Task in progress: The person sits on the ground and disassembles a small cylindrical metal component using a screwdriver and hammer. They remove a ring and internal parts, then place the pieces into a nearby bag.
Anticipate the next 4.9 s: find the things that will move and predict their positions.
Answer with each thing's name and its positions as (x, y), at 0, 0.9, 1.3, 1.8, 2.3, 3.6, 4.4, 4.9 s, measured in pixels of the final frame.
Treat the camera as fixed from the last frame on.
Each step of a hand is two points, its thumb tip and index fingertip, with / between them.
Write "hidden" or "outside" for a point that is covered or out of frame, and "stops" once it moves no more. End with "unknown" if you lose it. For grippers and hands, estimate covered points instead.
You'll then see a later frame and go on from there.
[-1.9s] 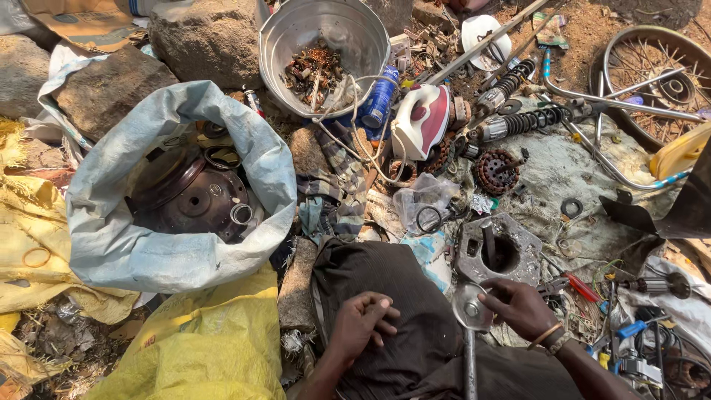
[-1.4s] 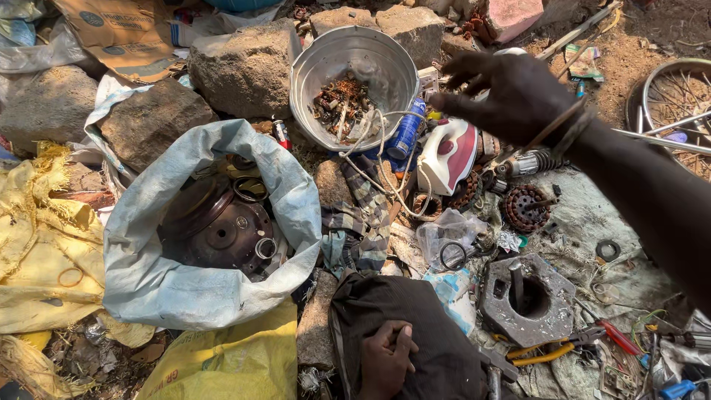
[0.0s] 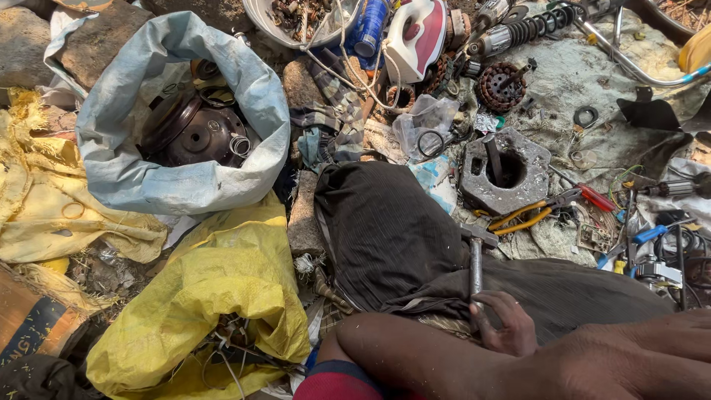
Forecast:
steel-handled hammer: (477, 272) (502, 290) (494, 294) (490, 280) (482, 269) (479, 284) stops
small clear plastic bag: (425, 126) (425, 126) (425, 126) (425, 126) (430, 130) (468, 183) (491, 198) (512, 197)
thin black ring: (430, 143) (430, 143) (430, 143) (430, 143) (438, 160) (467, 164) (462, 172) hidden
left hand: outside (582, 259)/(574, 250) (469, 278)/(467, 267) (456, 248)/(454, 239) (428, 158)/(430, 147) (480, 156)/(487, 158) (471, 158)/(475, 164) (486, 175)/(486, 183)
right hand: (476, 311)/(480, 300) (512, 298)/(516, 292) (491, 314)/(494, 310) (465, 328)/(473, 309) (471, 289)/(477, 282) (496, 208)/(500, 209) (528, 200)/(525, 196) (545, 204)/(543, 197)

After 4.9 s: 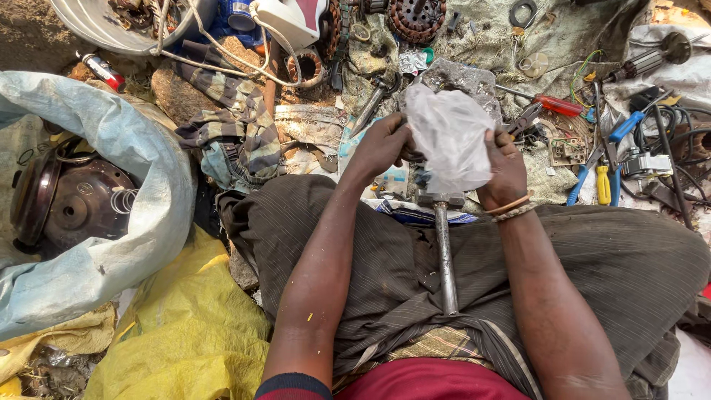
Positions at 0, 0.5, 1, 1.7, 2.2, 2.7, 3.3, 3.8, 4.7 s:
steel-handled hammer: (444, 244) (444, 244) (444, 244) (444, 244) (444, 238) (453, 235) (451, 237) (459, 237) (509, 167)
small clear plastic bag: (449, 138) (438, 154) (451, 171) hidden hidden hidden hidden hidden hidden
blue and black cylindrical component: hidden hidden hidden hidden (404, 120) (419, 128) (439, 136) (446, 135) (446, 134)
left hand: (410, 125)/(415, 131) (439, 152)/(446, 149) (438, 162)/(428, 162) (446, 183)/(434, 158) (407, 135)/(402, 113) (426, 140)/(407, 109) (435, 153)/(443, 110) (439, 151)/(444, 119) (445, 156)/(437, 105)
right hand: (486, 135)/(482, 125) (448, 159)/(452, 135) (463, 159)/(454, 153) (470, 245)/(469, 229) (426, 269)/(434, 233) (447, 228)/(443, 222) (442, 218)/(439, 222) (450, 220)/(449, 217) (478, 176)/(509, 150)

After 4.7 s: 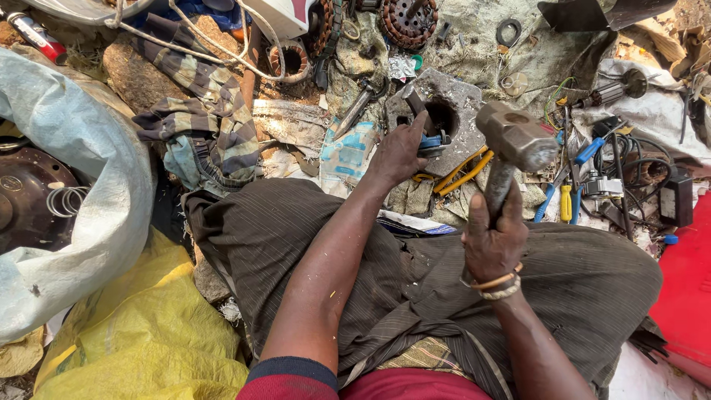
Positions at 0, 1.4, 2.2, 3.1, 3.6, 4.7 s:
steel-handled hammer: (498, 189) (484, 206) (465, 202) (438, 169) (444, 164) (490, 154)
blue and black cylindrical component: (429, 143) (429, 153) (400, 132) stops
black round cap: hidden (438, 154) (405, 132) stops
left hand: (426, 166)/(423, 113) (433, 170)/(431, 136) (399, 150)/(393, 111) (396, 142)/(393, 110) (396, 146)/(396, 110) (393, 149)/(392, 115)
right hand: (472, 197)/(500, 172) (468, 209)/(479, 185) (452, 203)/(464, 178) (427, 170)/(441, 148) (435, 161)/(442, 166) (474, 170)/(477, 180)

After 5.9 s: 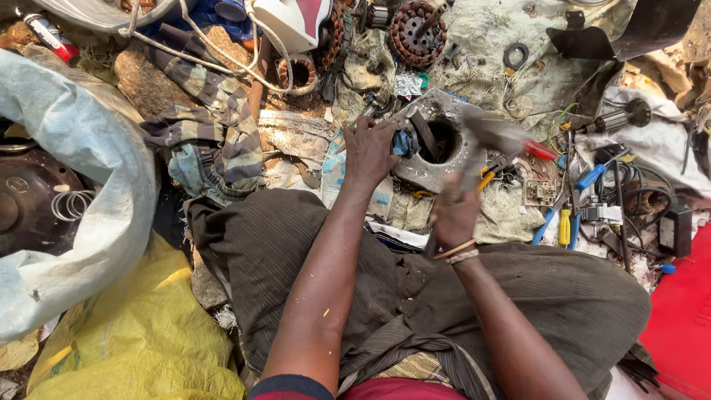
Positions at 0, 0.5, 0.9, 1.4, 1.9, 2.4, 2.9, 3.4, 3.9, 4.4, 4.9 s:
steel-handled hammer: (469, 172) (437, 182) (554, 166) (547, 168) (456, 232) (454, 229) (436, 196) (457, 217) (422, 268) stops
blue and black cylindrical component: (400, 142) (400, 138) (398, 136) (393, 138) (399, 140) (393, 141) (394, 153) (394, 145) (407, 155) (386, 159) (385, 161)
black round cap: (409, 142) (408, 139) (407, 136) (402, 138) (409, 140) (401, 139) (402, 153) (422, 174) (445, 198) (472, 227) (483, 225)
left hand: (395, 157)/(393, 124) (392, 155)/(391, 126) (396, 155)/(391, 132) (391, 155)/(386, 128) (407, 151)/(391, 120) (405, 152)/(384, 126) (397, 171)/(381, 149) (416, 164)/(381, 136) (432, 178)/(412, 161) (409, 150)/(399, 150) (387, 135)/(386, 145)
right hand: (457, 173)/(451, 185) (452, 171)/(448, 182) (506, 167)/(490, 175) (505, 169)/(499, 158) (456, 212)/(449, 229) (450, 211)/(443, 228) (426, 198)/(429, 205) (453, 223)/(442, 231) (450, 218)/(445, 205) (504, 206)/(464, 203) (515, 217)/(481, 209)

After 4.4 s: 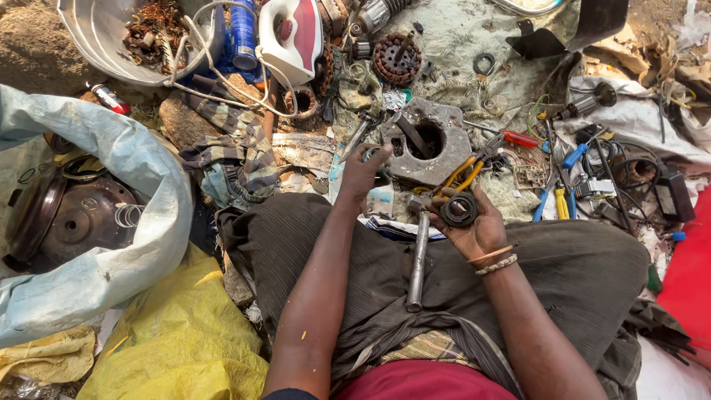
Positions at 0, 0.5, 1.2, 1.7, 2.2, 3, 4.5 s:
blue and black cylindrical component: (373, 159) (374, 162) (405, 165) (435, 194) (446, 193) (455, 189) (441, 191)
small metal spring ring: hidden hidden hidden hidden (456, 196) (464, 213) hidden
blue plastic sleeve: hidden hidden (409, 161) (429, 177) (451, 196) (458, 188) (444, 191)
left hand: (390, 147)/(385, 151) (370, 138)/(374, 149) (405, 149)/(409, 151) (459, 186)/(429, 186) (458, 175)/(431, 179) (459, 206)/(466, 176) (478, 206)/(444, 167)
right hand: (484, 185)/(449, 189) (496, 195)/(467, 194) (706, 253)/(642, 236) (461, 192)/(439, 188) (476, 195)/(455, 183) (470, 194)/(452, 180) (455, 199)/(444, 179)

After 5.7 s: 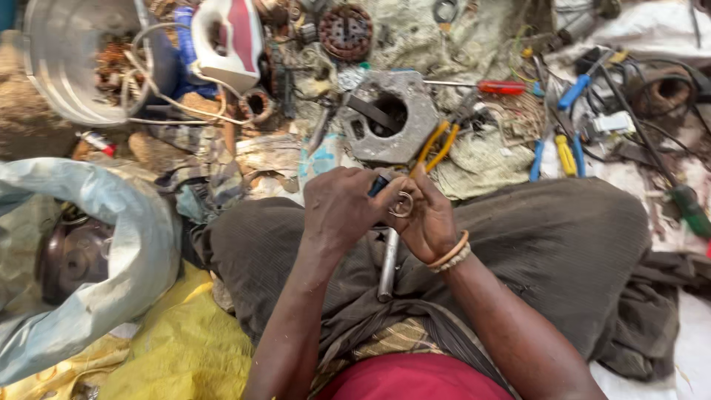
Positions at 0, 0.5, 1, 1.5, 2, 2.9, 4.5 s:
blue and black cylindrical component: (381, 187) (379, 180) (366, 153) (386, 136) (394, 154) hidden (323, 167)
small metal spring ring: (401, 204) (405, 196) (427, 189) (459, 179) (434, 168) hidden hidden
blue plastic sleeve: (380, 186) (384, 180) (372, 153) (389, 136) (400, 153) hidden hidden
left hand: (408, 174)/(377, 181) (377, 152)/(364, 183) (365, 136)/(361, 152) (406, 137)/(381, 137) (387, 127)/(402, 145) (306, 163)/(330, 145) (301, 152)/(323, 153)
right hand: (429, 160)/(395, 169) (378, 203)/(381, 167) (409, 177)/(410, 166) (460, 159)/(454, 153) (409, 173)/(423, 137) (255, 194)/(264, 147) unknown

